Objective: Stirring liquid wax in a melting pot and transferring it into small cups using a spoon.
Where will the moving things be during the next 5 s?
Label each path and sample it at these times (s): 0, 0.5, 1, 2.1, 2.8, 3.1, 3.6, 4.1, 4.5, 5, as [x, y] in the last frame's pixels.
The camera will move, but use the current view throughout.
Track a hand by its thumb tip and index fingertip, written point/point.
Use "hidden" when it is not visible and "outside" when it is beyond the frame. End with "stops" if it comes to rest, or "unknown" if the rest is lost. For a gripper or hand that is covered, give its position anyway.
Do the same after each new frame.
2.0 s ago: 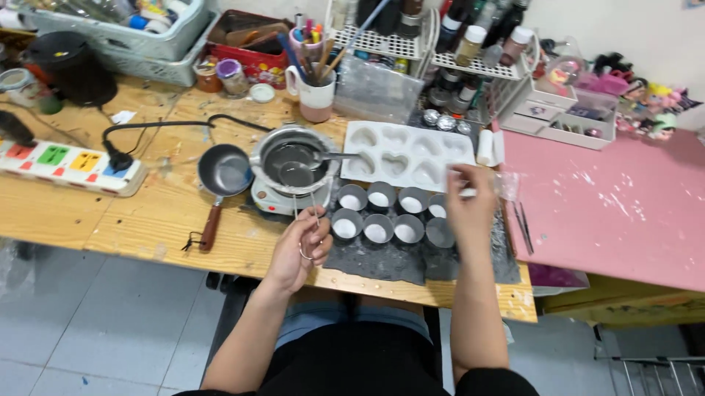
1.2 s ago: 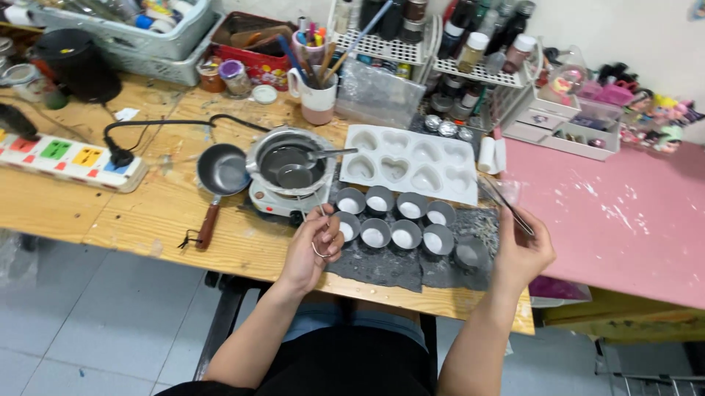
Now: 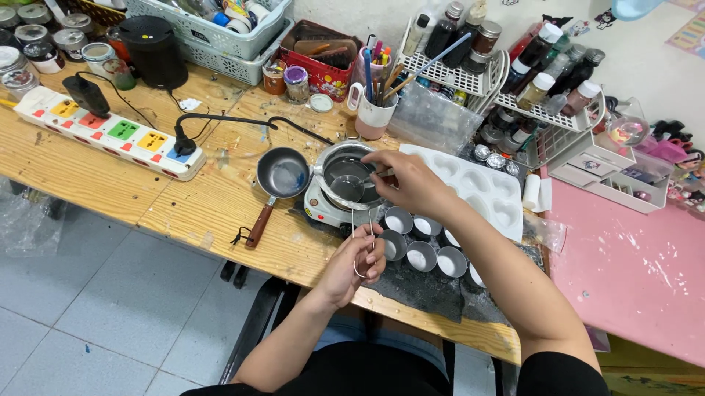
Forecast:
metal tweezers: [374, 173] [385, 192] [396, 207] [396, 206] [389, 201] [389, 205] [401, 190] [436, 159] [458, 162] [549, 232]
small metal cup: [348, 188] [363, 184] [369, 189] [370, 188] [363, 186] [364, 187] [369, 181] [396, 151] [418, 160] [503, 219]
right hand: [374, 180]/[365, 161] [403, 213]/[381, 190] [413, 230]/[395, 214] [408, 232]/[396, 216] [410, 230]/[385, 208] [413, 237]/[389, 216] [404, 203]/[394, 186] [434, 157]/[429, 140] [456, 162]/[452, 144] [549, 229]/[553, 215]

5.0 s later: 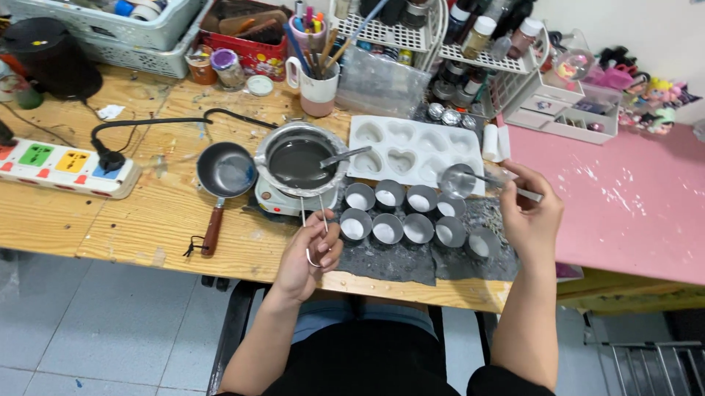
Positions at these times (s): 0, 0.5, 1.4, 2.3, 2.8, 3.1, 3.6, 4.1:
metal tweezers: [503, 186] [517, 215] [526, 243] [509, 205] [337, 148] [360, 150] [435, 160] [431, 162]
small metal cup: [457, 181] [484, 211] stops
small metal cup: [481, 244] [481, 244] [484, 241] [445, 206] [306, 175] stops
right hand: [504, 182]/[506, 168] [521, 212]/[524, 199] [535, 240]/[541, 229] [519, 197]/[531, 188] [330, 146]/[331, 129] [361, 141]/[362, 131] [442, 163]/[445, 158] [438, 166]/[440, 157]

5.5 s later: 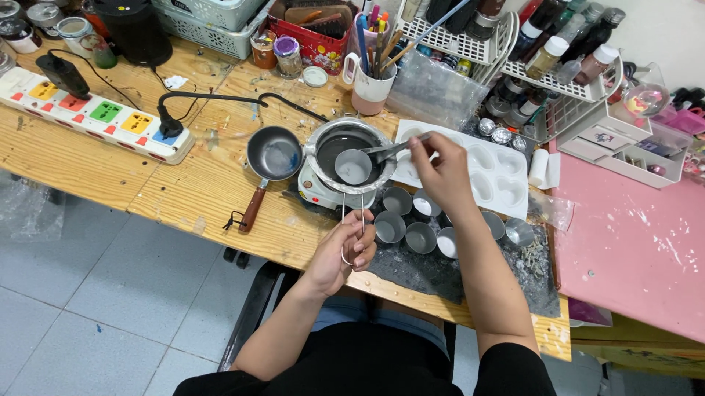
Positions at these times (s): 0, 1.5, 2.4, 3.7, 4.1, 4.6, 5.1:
metal tweezers: [397, 145] [361, 140] stops
metal spoon: [390, 152] [413, 120] [398, 147] [400, 149] [406, 147] [392, 136] [377, 132]
right hand: [412, 142]/[412, 151] [444, 133]/[439, 124] [410, 141]/[404, 140] [413, 140]/[409, 145] [436, 134]/[429, 138] [428, 135]/[421, 133] [388, 119]/[385, 123]

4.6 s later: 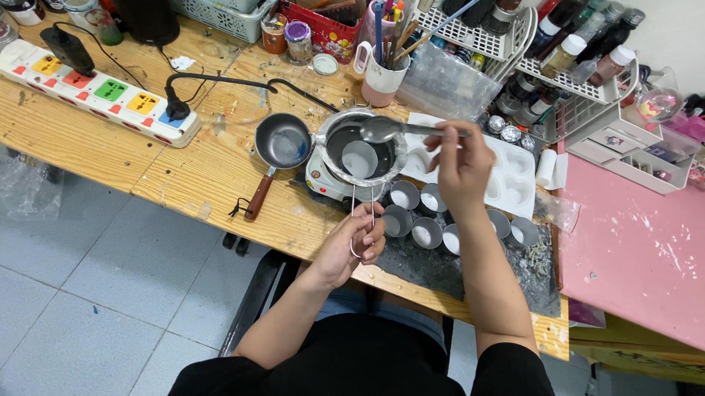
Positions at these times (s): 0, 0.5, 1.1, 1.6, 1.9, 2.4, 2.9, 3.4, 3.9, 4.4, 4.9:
metal spoon: [410, 130] [393, 125] [402, 122] [391, 147] [384, 145] [403, 144] [406, 142] [413, 146] [402, 154] [411, 150] [411, 149]
right hand: [447, 130]/[440, 128] [406, 113]/[402, 116] [446, 104]/[434, 108] [418, 150]/[410, 147] [403, 150]/[399, 146] [431, 145]/[424, 144] [439, 142]/[433, 142] [439, 139]/[433, 140] [414, 151]/[409, 151] [427, 142]/[422, 143] [424, 141]/[418, 143]

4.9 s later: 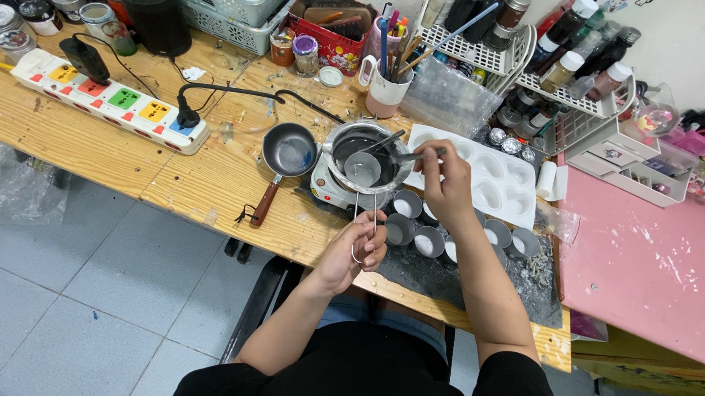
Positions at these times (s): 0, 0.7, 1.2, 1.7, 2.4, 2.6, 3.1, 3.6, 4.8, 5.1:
metal tweezers: [382, 143] [382, 143] [403, 132] [418, 140] [446, 160] [445, 164] [475, 161] [474, 178] [583, 270] [575, 264]
right hand: [426, 150]/[419, 152] [428, 130]/[426, 130] [424, 126]/[424, 120] [448, 137]/[447, 130] [476, 169]/[477, 162] [468, 178]/[468, 170] [501, 178]/[498, 166] [502, 198]/[501, 188] [586, 298]/[591, 297] [563, 278]/[578, 278]

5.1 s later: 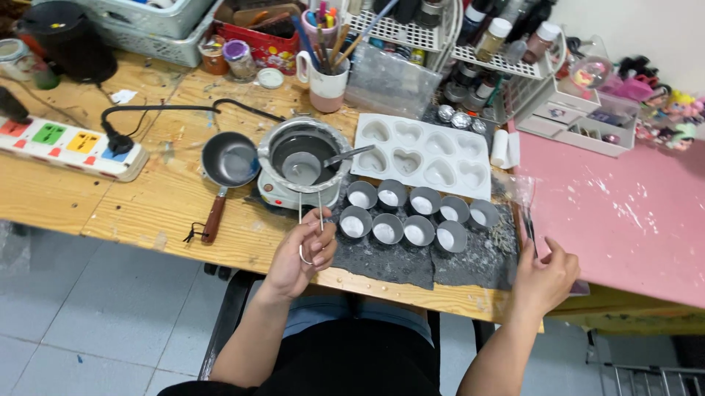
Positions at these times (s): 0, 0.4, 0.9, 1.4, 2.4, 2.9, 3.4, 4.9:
metal spoon: [348, 154] [348, 154] [356, 140] [355, 131] [341, 154] [325, 155] [325, 156] [332, 158]
right hand: [525, 243]/[538, 241] [388, 173]/[392, 155] [374, 132]/[365, 132] [392, 123]/[383, 124] [367, 149]/[359, 149] [350, 157]/[342, 156] [347, 162]/[339, 157] [365, 151]/[357, 154]

